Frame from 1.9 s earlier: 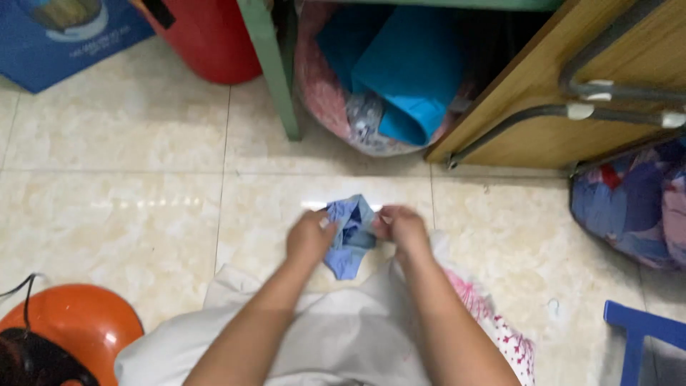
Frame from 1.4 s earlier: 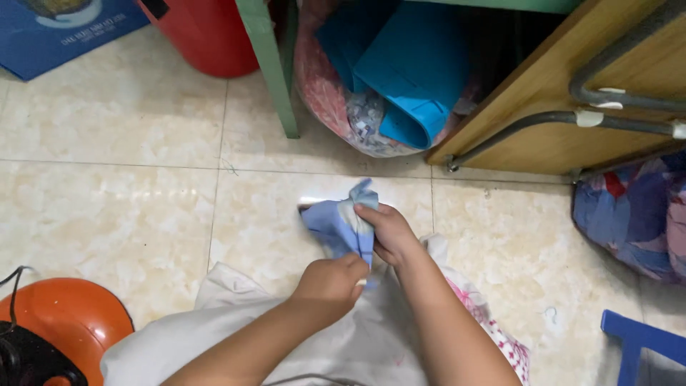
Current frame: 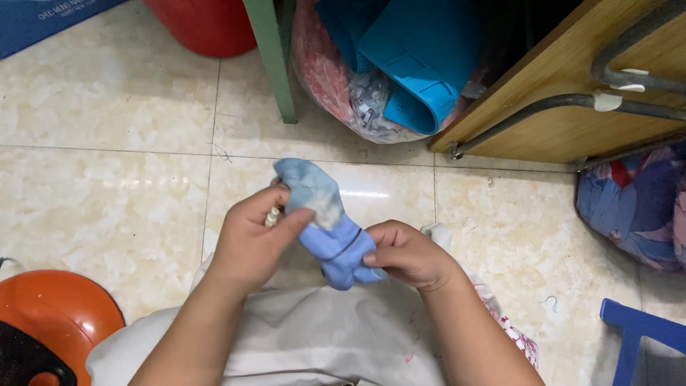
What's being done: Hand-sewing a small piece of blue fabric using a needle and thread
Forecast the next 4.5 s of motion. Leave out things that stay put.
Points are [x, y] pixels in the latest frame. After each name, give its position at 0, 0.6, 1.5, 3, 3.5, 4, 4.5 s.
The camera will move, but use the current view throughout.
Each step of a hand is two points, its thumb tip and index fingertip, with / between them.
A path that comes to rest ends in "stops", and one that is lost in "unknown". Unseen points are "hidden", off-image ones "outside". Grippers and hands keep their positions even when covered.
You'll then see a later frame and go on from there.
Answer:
small blue fabric piece: [330, 227] [310, 231] [318, 222] [369, 236] [369, 233] [367, 232] [359, 225]
white-handled seam ripper: [272, 217] [233, 190] [228, 168] [343, 255] [337, 246] [338, 257] [330, 253]
left hand: [311, 206]/[303, 212] [261, 175]/[257, 174] [250, 157]/[230, 147] [322, 255]/[350, 246] [326, 246]/[344, 239] [332, 252]/[354, 247] [316, 298]/[320, 301]
right hand: [361, 256]/[356, 255] [341, 248]/[340, 258] [345, 269]/[353, 280] [370, 263]/[361, 261] [371, 254]/[363, 258] [370, 256]/[369, 265] [366, 240]/[377, 252]

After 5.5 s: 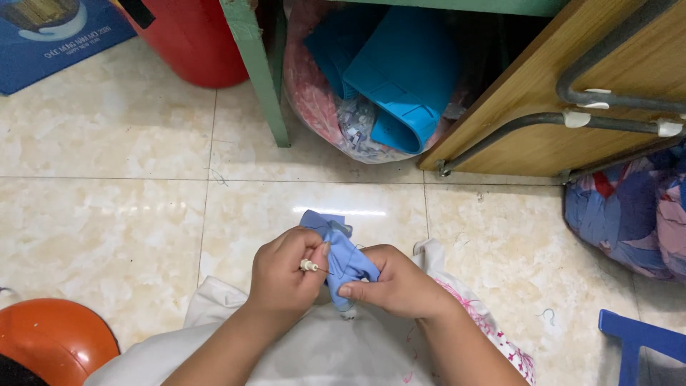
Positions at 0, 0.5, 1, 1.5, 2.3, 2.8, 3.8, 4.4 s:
small blue fabric piece: [342, 255] [343, 258] [344, 250] [366, 242] [362, 238] stops
white-handled seam ripper: [308, 265] [311, 271] [304, 261] [306, 253] [326, 260] hidden hidden hidden
left hand: [321, 247]/[316, 255] [321, 244]/[316, 254] [327, 250]/[324, 256] [316, 257]/[322, 240] [315, 262]/[336, 245] [309, 263]/[335, 246] [322, 268]/[342, 255] [309, 254]/[330, 241]
right hand: [340, 291]/[355, 292] [340, 291]/[369, 288] [344, 271]/[352, 282] [368, 259]/[367, 263] [376, 246]/[363, 251] [375, 251]/[364, 258] [371, 250]/[358, 255] [369, 251]/[357, 248]

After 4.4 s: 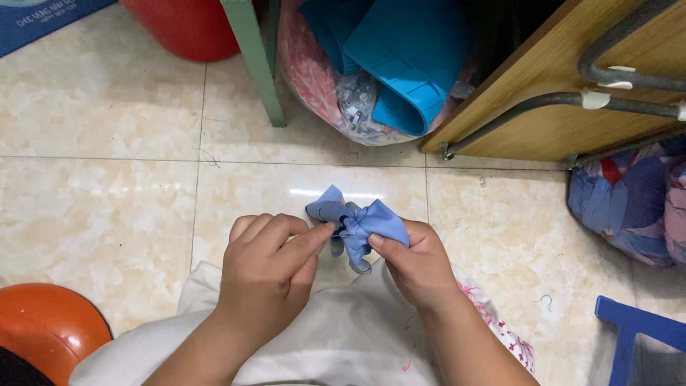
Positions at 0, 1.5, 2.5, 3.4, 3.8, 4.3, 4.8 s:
small blue fabric piece: [358, 226] [355, 225] [353, 223] [334, 246] [339, 244] [353, 233] [355, 232]
white-handled seam ripper: hidden hidden [205, 251] [291, 258] [298, 254] [329, 252] [329, 250]
left hand: [308, 242]/[330, 229] [304, 245]/[329, 230] [226, 258]/[237, 255] [323, 230]/[322, 237] [328, 240]/[320, 235] [304, 256]/[332, 244] [307, 251]/[333, 240]
right hand: [371, 239]/[358, 236] [365, 242]/[356, 252] [363, 236]/[350, 242] [329, 271]/[340, 281] [334, 258]/[338, 272] [366, 246]/[354, 256] [365, 245]/[355, 258]

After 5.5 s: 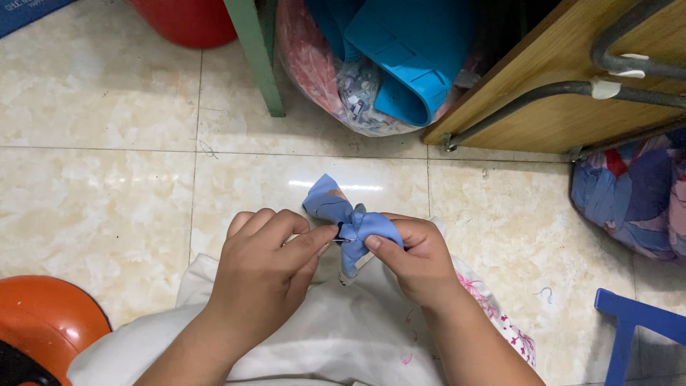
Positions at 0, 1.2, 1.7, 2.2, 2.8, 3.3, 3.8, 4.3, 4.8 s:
left hand: [313, 243]/[333, 233] [310, 242]/[332, 230] [309, 243]/[332, 230] [316, 248]/[337, 238] [313, 241]/[334, 230] [285, 320]/[288, 333] [310, 239]/[330, 229] stops
right hand: [366, 237]/[353, 253] [364, 237]/[351, 243] [363, 237]/[347, 243] [365, 235]/[349, 239] [362, 238]/[347, 239] [366, 219]/[356, 237] [362, 236]/[356, 246] stops

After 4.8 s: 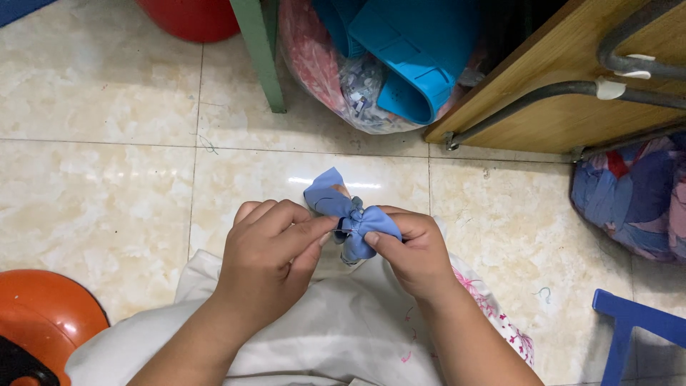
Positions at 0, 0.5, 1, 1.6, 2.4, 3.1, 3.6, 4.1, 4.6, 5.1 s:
small blue fabric piece: [354, 217] [354, 216] [353, 217] [353, 217] [347, 211] [341, 233] [338, 246] [339, 247] [339, 247] [336, 231]
white-handled seam ripper: [331, 231] [332, 231] [334, 236] [330, 228] [184, 239] [294, 243] [294, 248] [287, 253] [282, 249] [313, 262]
left hand: [317, 233]/[335, 223] [318, 233]/[336, 223] [325, 237]/[340, 227] [319, 231]/[335, 220] [224, 256]/[236, 250] [329, 234]/[334, 236] [332, 238]/[339, 235] [327, 243]/[335, 225] [324, 243]/[329, 216] [296, 231]/[317, 230]
right hand: [365, 235]/[356, 246] [365, 233]/[358, 244] [364, 235]/[362, 248] [364, 232]/[357, 244] [363, 228]/[358, 236] [345, 264]/[357, 264] [342, 272]/[356, 270] [345, 280]/[357, 279] [342, 272]/[355, 274] [358, 250]/[356, 248]

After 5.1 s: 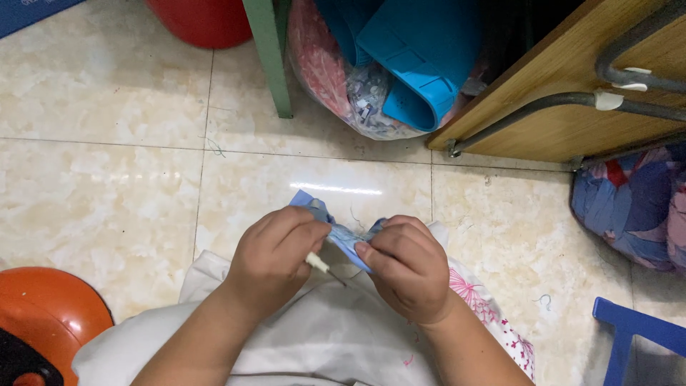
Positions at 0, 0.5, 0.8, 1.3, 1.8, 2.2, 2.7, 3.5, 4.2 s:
small blue fabric piece: [342, 234] [341, 222] [348, 234] [357, 233] [357, 230] stops
white-handled seam ripper: [318, 264] [248, 231] [293, 211] [345, 246] [343, 239] [342, 236] [342, 237] [340, 233] [321, 230]
left hand: [303, 233]/[323, 233] [299, 209]/[285, 214] [301, 214]/[296, 191] [317, 250]/[345, 237] [314, 242]/[341, 231] [320, 238]/[341, 230] [329, 241]/[346, 231] [328, 236]/[343, 227] [315, 234]/[327, 225]
right hand: [363, 252]/[362, 250] [366, 230]/[368, 226] [363, 227]/[351, 229] [380, 240]/[368, 252] [382, 241]/[364, 241] [381, 238]/[367, 243] [380, 236]/[379, 257] [379, 234]/[369, 247] [374, 229]/[365, 238]

